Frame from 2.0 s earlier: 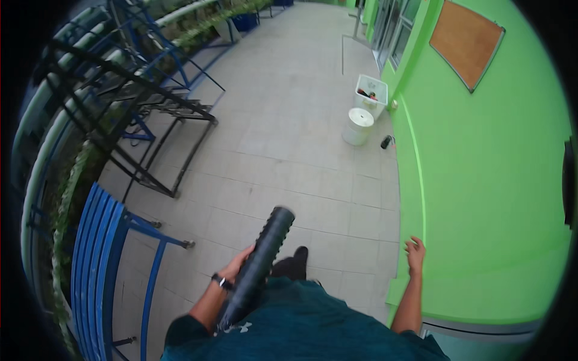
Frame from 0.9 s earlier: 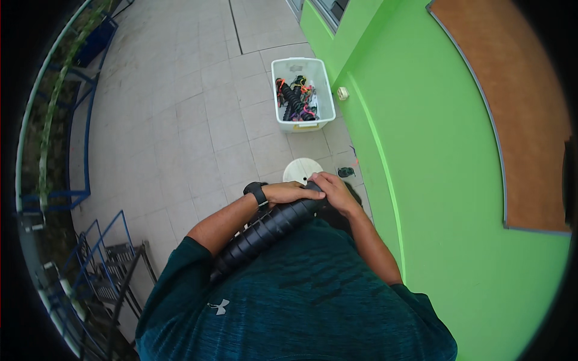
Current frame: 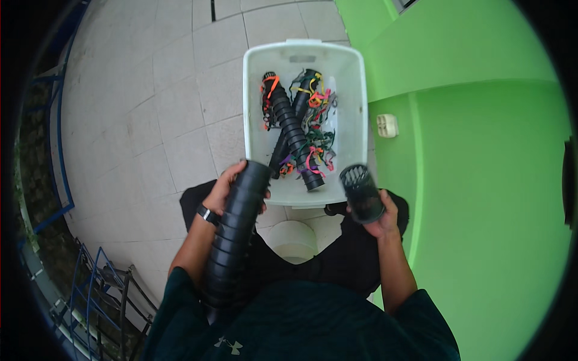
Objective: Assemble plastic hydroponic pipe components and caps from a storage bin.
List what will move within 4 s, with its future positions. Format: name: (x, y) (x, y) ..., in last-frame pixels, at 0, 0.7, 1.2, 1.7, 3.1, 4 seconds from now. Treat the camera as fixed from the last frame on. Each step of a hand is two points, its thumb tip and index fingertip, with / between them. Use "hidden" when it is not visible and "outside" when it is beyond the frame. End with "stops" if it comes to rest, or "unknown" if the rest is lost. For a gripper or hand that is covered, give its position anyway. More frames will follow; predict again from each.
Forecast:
long stack of black net cups: (235, 230) (150, 249) (222, 208) (226, 205) (210, 203) (210, 203)
black slotted net cup: (362, 193) (355, 304) (342, 300) (329, 272) (225, 249) (230, 266)
pink ribbon strip: (312, 162) (312, 162) (312, 162) (312, 162) (330, 191) (316, 205)
left hand: (241, 161)/(268, 176) (120, 312)/(113, 295) (223, 228)/(199, 223) (229, 222)/(202, 212) (213, 252)/(222, 236) (218, 268)/(228, 254)
right hand: (384, 191)/(358, 184) (355, 315)/(364, 293) (332, 313)/(364, 287) (323, 282)/(349, 261) (302, 250)/(300, 257) (264, 291)/(256, 278)

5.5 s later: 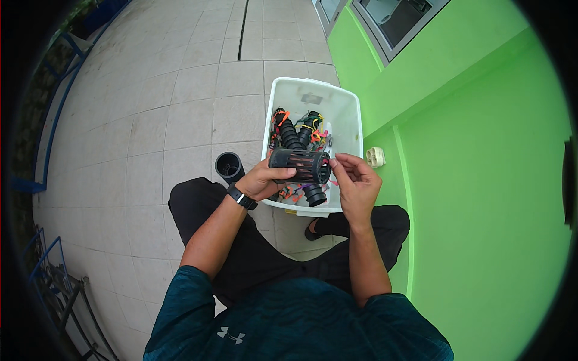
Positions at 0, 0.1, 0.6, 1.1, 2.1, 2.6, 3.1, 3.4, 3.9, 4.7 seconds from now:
black slotted net cup: (300, 166) (299, 166) (301, 168) (304, 172) (310, 167) (306, 162) (311, 162) (338, 162) (414, 191) (451, 257)
pink ribbon strip: (329, 169) (328, 168) (327, 170) (328, 176) (350, 171) (338, 171) (329, 174) (343, 174) (406, 189) (446, 254)
left hand: (293, 171)/(306, 156) (293, 172)/(305, 157) (293, 171)/(306, 158) (296, 184)/(310, 162) (303, 163)/(311, 156) (298, 163)/(306, 152) (301, 163)/(308, 152) (318, 165)/(311, 151) (389, 178)/(389, 179) (448, 249)/(443, 251)
right hand: (333, 163)/(337, 154) (332, 165)/(337, 154) (334, 167)/(340, 156) (324, 173)/(334, 152) (370, 165)/(362, 161) (331, 169)/(329, 165) (326, 175)/(321, 171) (330, 177)/(337, 168) (403, 199)/(418, 190) (443, 262)/(461, 252)

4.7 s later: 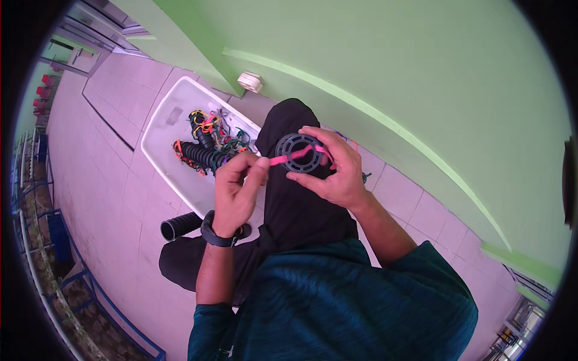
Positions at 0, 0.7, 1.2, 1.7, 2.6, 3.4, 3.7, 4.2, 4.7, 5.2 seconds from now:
long stack of black net cups: (182, 225) (182, 225) (182, 225) (179, 232) (172, 244) (119, 240) stops
black slotted net cup: (300, 153) (355, 171) (350, 184) hidden hidden hidden hidden hidden hidden hidden
black slotted net cup: hidden hidden hidden (154, 240) (162, 250) (165, 265) (154, 252) (143, 252) stops
pink ribbon strip: (294, 156) (355, 169) (350, 184) hidden hidden hidden hidden hidden hidden hidden
purple ribbon strip: hidden hidden hidden (176, 197) (169, 196) (158, 245) (149, 238) (137, 231) (135, 245) (135, 244)
left hand: (266, 163)/(265, 171) (220, 206)/(218, 196) (178, 227)/(175, 219) (144, 228)/(149, 227) (157, 252)/(154, 250) (164, 274)/(158, 277) (154, 266)/(151, 260) (139, 262)/(137, 249) (144, 264)/(139, 252) (149, 266)/(143, 249)
right hand: (296, 174)/(313, 125) (355, 176)/(365, 158) (349, 191)/(357, 173) (187, 157)/(189, 153) (176, 176)/(174, 170) (153, 244)/(154, 241) (146, 246)/(150, 229) (146, 229)/(141, 219) (142, 240)/(140, 236) (140, 237)/(144, 236)

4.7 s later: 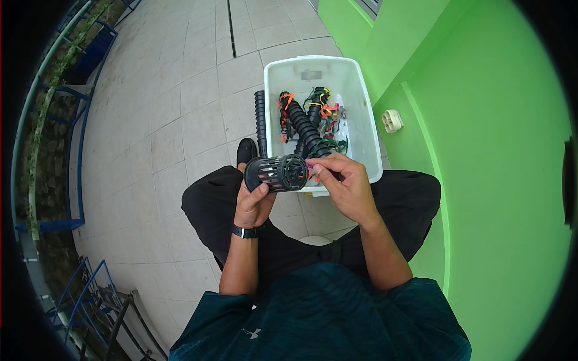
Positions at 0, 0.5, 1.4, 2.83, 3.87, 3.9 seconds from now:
black slotted net cup: (276, 174) (280, 178) (288, 187) (293, 189) (297, 199) (297, 198)
purple ribbon strip: (312, 167) (310, 166) (333, 177) (327, 181) (321, 187) (322, 187)
left hand: (265, 185)/(263, 165) (272, 194)/(274, 167) (279, 202)/(281, 177) (283, 206)/(291, 180) (279, 212)/(293, 183) (279, 211)/(293, 183)
right hand: (316, 168)/(311, 160) (317, 164)/(314, 164) (320, 174)/(322, 170) (318, 183)/(323, 165) (316, 210)/(305, 175) (317, 207)/(307, 174)

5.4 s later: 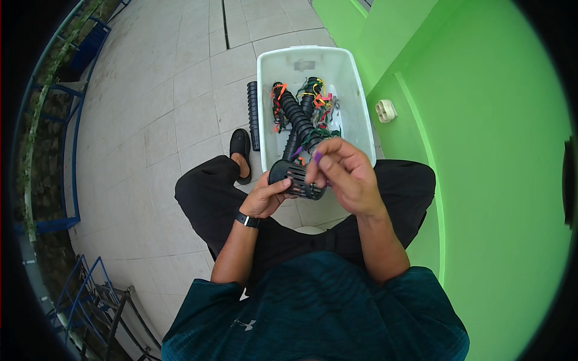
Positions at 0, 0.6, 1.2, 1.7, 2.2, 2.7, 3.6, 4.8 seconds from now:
long stack of black net cups: (254, 116) (254, 116) (254, 116) (254, 116) (254, 116) (254, 116) (254, 116) (238, 101)
black slotted net cup: (297, 180) (285, 169) (285, 166) (342, 146) (453, 167) (435, 243) hidden hidden
purple ribbon strip: (319, 161) (318, 173) (312, 178) (332, 165) (431, 162) (429, 245) hidden hidden
purple ribbon strip: (297, 153) (297, 153) (297, 153) (297, 153) (297, 153) (297, 153) (297, 153) (277, 129)
left hand: (287, 181)/(295, 170) (274, 172)/(282, 158) (274, 173)/(280, 156) (327, 164)/(319, 166) (367, 147)/(365, 142) (354, 167)/(351, 159) (254, 110)/(250, 110) (239, 117)/(235, 125)
right hand: (325, 164)/(316, 160) (309, 171)/(309, 168) (299, 178)/(295, 176) (328, 171)/(333, 159) (433, 181)/(458, 162) (428, 246)/(440, 243) (358, 123)/(363, 116) (276, 131)/(280, 137)

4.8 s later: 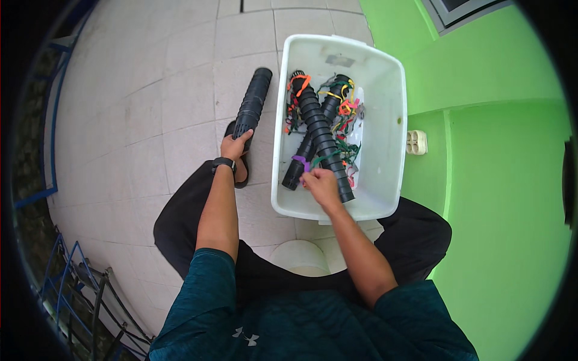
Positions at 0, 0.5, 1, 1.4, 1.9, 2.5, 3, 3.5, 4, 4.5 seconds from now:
long stack of black net cups: (252, 106) (178, 281) outside outside (388, 359) outside outside stops
black slotted net cup: (242, 135) (140, 326) outside outside outside outside outside outside (316, 356) outside
purple ribbon strip: (303, 163) (419, 324) outside outside outside hidden outside outside outside outside
left hand: (251, 133)/(242, 139) (161, 344)/(126, 310) outside outside outside outside outside outside/(329, 359) outside/(314, 349) outside
right hand: (305, 176)/(308, 184) (391, 296)/(384, 290) outside outside/(384, 360) outside unknown

